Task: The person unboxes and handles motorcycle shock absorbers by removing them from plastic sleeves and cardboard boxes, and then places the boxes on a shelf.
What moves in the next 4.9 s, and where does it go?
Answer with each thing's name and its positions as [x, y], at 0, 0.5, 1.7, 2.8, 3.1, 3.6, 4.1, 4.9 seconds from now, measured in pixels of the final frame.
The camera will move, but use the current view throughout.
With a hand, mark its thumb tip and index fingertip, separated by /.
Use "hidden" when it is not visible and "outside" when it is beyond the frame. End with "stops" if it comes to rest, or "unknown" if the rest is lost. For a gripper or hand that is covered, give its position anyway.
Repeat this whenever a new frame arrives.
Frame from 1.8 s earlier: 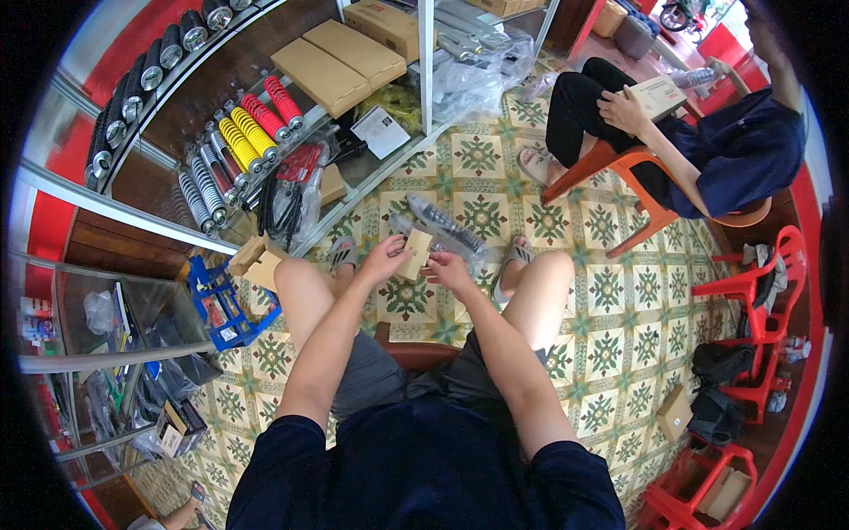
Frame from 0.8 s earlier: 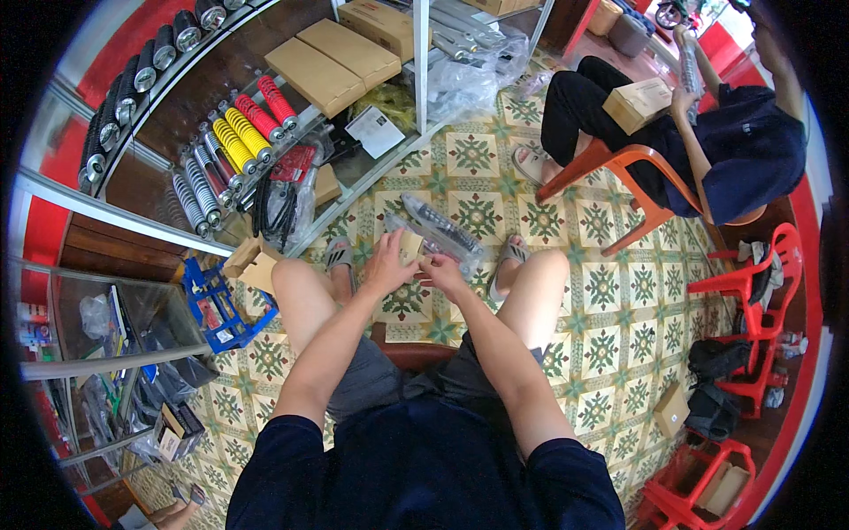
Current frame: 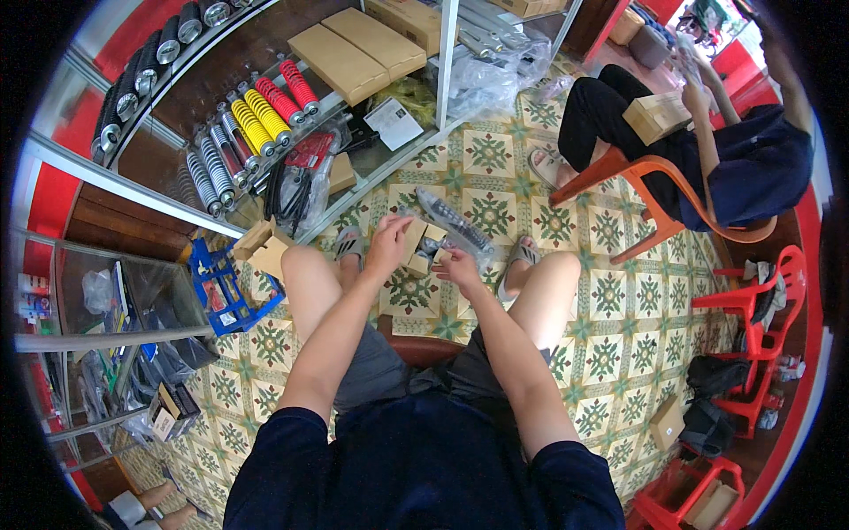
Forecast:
red shock absorber in plastic sleeve: [431, 245] [434, 246] [425, 244] [426, 238] [426, 237] [490, 153] [507, 179] [465, 222]
black shock absorber in plastic sleeve: hidden hidden [418, 263] [426, 264] [419, 258] hidden hidden [403, 253]
left hand: [400, 229]/[409, 219] [420, 254]/[414, 238] [427, 284]/[413, 231] [434, 282]/[419, 234] [424, 273]/[414, 227] [422, 264]/[418, 235] [410, 254]/[406, 245] [401, 262]/[397, 250]
right hand: [440, 257]/[438, 251] [441, 258]/[442, 251] [436, 236]/[441, 230] [437, 244]/[437, 237] [437, 232]/[432, 221] [532, 101]/[552, 99] [528, 161]/[541, 165] [505, 231]/[502, 236]

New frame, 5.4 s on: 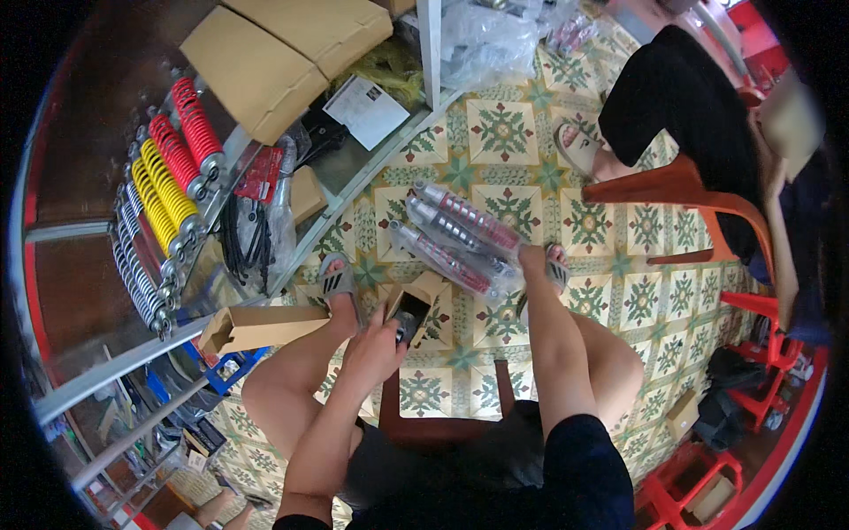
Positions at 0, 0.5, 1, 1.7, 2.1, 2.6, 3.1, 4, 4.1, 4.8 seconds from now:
long brown cardboard box: [413, 307] [410, 293] [431, 297] [424, 298] [420, 318] [418, 319] [424, 315] stops
black shock absorber in plastic sleeve: [402, 327] [407, 308] [426, 301] [418, 300] [423, 313] [485, 362] [533, 217] [477, 219] [476, 221] [463, 220]
left hand: [402, 347]/[393, 328] [409, 329]/[407, 299] [418, 325]/[417, 310] [415, 344]/[414, 303] [412, 344]/[420, 293] [419, 337]/[422, 286] [406, 322]/[403, 292] [418, 334]/[407, 295] stops
right hand: [524, 246]/[527, 249] [411, 319]/[412, 305] [423, 335]/[431, 313] [424, 317]/[429, 312] [421, 343]/[429, 325] [523, 484]/[571, 449] [569, 193]/[606, 191] [542, 237]/[534, 239] [541, 245]/[533, 244] [518, 250]/[510, 255]

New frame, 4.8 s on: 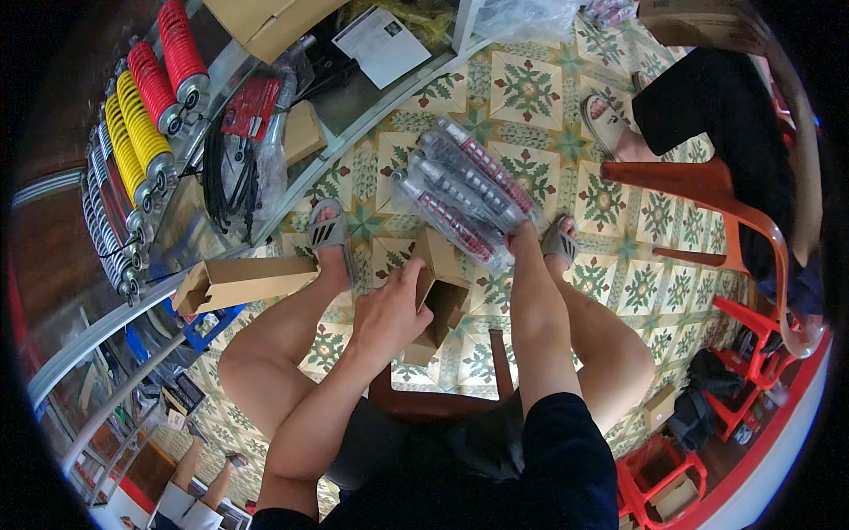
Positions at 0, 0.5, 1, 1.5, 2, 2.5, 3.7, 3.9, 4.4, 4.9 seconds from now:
long brown cardboard box: [438, 289] [440, 287] [431, 279] [410, 266] [423, 281] [434, 289] [451, 283] [467, 290] [456, 311] [463, 302]
left hand: [425, 308]/[416, 263] [428, 307]/[419, 266] [418, 288]/[408, 246] [398, 278]/[383, 230] [393, 288]/[389, 256] [421, 301]/[419, 272] [368, 255]/[369, 224] [407, 313]/[396, 250] [445, 336]/[414, 260] [440, 341]/[397, 274]
right hand: [526, 220]/[517, 223] [526, 224]/[519, 226] [510, 258]/[518, 250] [476, 324]/[485, 310] [462, 313]/[467, 294] [462, 308]/[459, 290] [463, 320]/[477, 272] [489, 321]/[502, 275] [486, 322]/[492, 273] [515, 299]/[508, 255]

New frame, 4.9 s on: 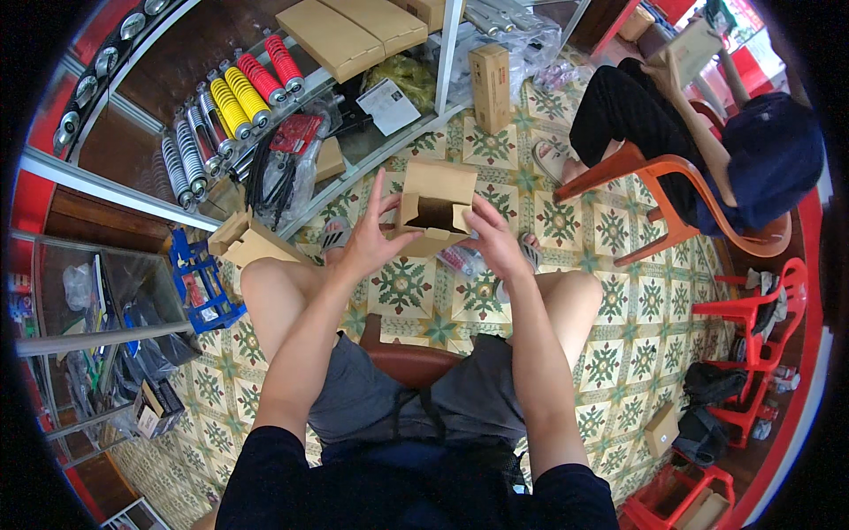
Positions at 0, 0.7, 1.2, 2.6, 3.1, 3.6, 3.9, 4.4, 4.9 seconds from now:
long brown cardboard box: [434, 209] [433, 220] [433, 220] [424, 218] [408, 233] [392, 233] [398, 237] [396, 231] [380, 243]
red shock absorber in plastic sleeve: [454, 257] [454, 257] [454, 257] [454, 257] [454, 257] [454, 257] [454, 257] [454, 257] [428, 238]
left hand: [419, 233]/[395, 174] [411, 238]/[411, 203] [406, 238]/[413, 207] [415, 249]/[408, 200] [388, 247]/[392, 219] [378, 255]/[369, 231] [402, 267]/[379, 223] [393, 254]/[367, 223] [382, 267]/[355, 238]
right hand: [468, 211]/[462, 193] [463, 230]/[454, 214] [465, 231]/[455, 224] [435, 234]/[446, 215] [441, 226]/[435, 229] [425, 227]/[432, 239] [425, 227]/[432, 238] [460, 220]/[466, 230] [452, 277]/[464, 266]

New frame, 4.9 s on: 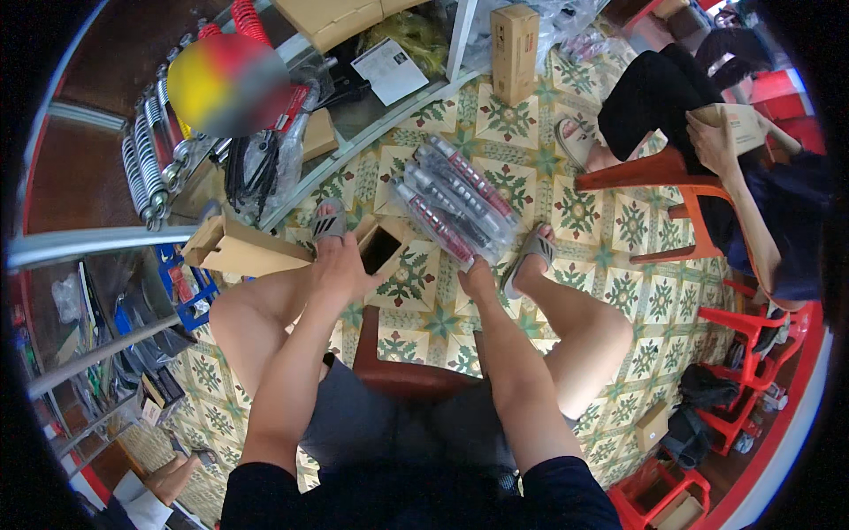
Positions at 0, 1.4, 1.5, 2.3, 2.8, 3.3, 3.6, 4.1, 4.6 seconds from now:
long brown cardboard box: [379, 246] [402, 234] [409, 238] [420, 235] [419, 232] [414, 249] [402, 245] [417, 221] [401, 228]
red shock absorber in plastic sleeve: [435, 223] [437, 249] [435, 308] outside [288, 454] hidden hidden hidden [370, 286]
left hand: [381, 276]/[350, 239] [396, 269]/[373, 224] [400, 269]/[377, 223] [415, 262]/[407, 225] [420, 267]/[411, 223] [411, 262]/[408, 219] [407, 256]/[402, 214] [394, 248]/[387, 209] [386, 257]/[377, 221]
right hand: [460, 269]/[473, 256] [516, 237]/[525, 219] [556, 249]/[565, 227] [539, 313]/[552, 283] [429, 273]/[448, 244] [400, 256]/[402, 242] [391, 246]/[402, 235] [379, 247]/[386, 231] [389, 243]/[386, 231]

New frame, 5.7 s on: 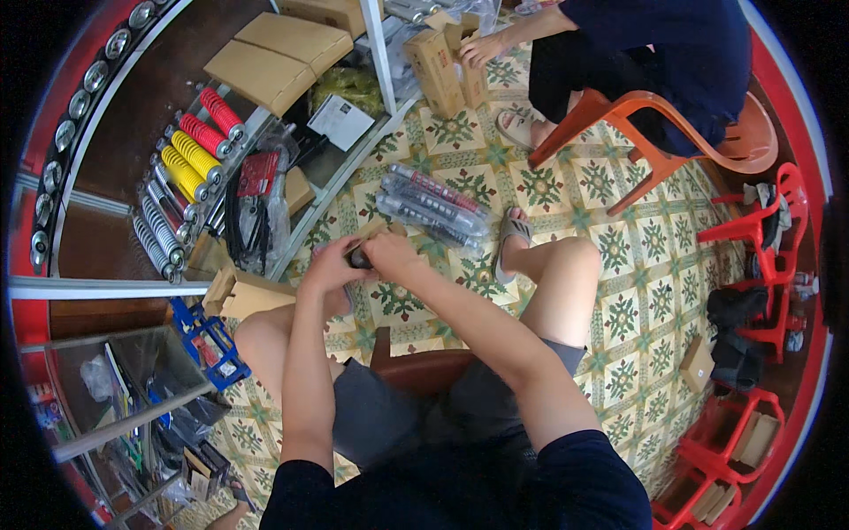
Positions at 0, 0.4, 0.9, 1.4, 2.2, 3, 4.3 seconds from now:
red shock absorber in plastic sleeve: [439, 189] [439, 189] [439, 189] [439, 189] [439, 189] [439, 189] [462, 191]
red shock absorber in plastic sleeve: [358, 257] [371, 265] [375, 264] [374, 262] [362, 260] [359, 267] [368, 255]
left hand: [372, 279]/[362, 240] [368, 286]/[363, 246] [375, 265]/[353, 251] [381, 262]/[355, 248] [358, 266]/[359, 255] [371, 276]/[354, 264] [378, 266]/[363, 254]
right hand: [378, 270]/[377, 259] [400, 254]/[398, 244] [396, 255]/[404, 248] [391, 252]/[397, 247] [390, 255]/[397, 248] [487, 221]/[492, 220] [471, 192]/[497, 206]

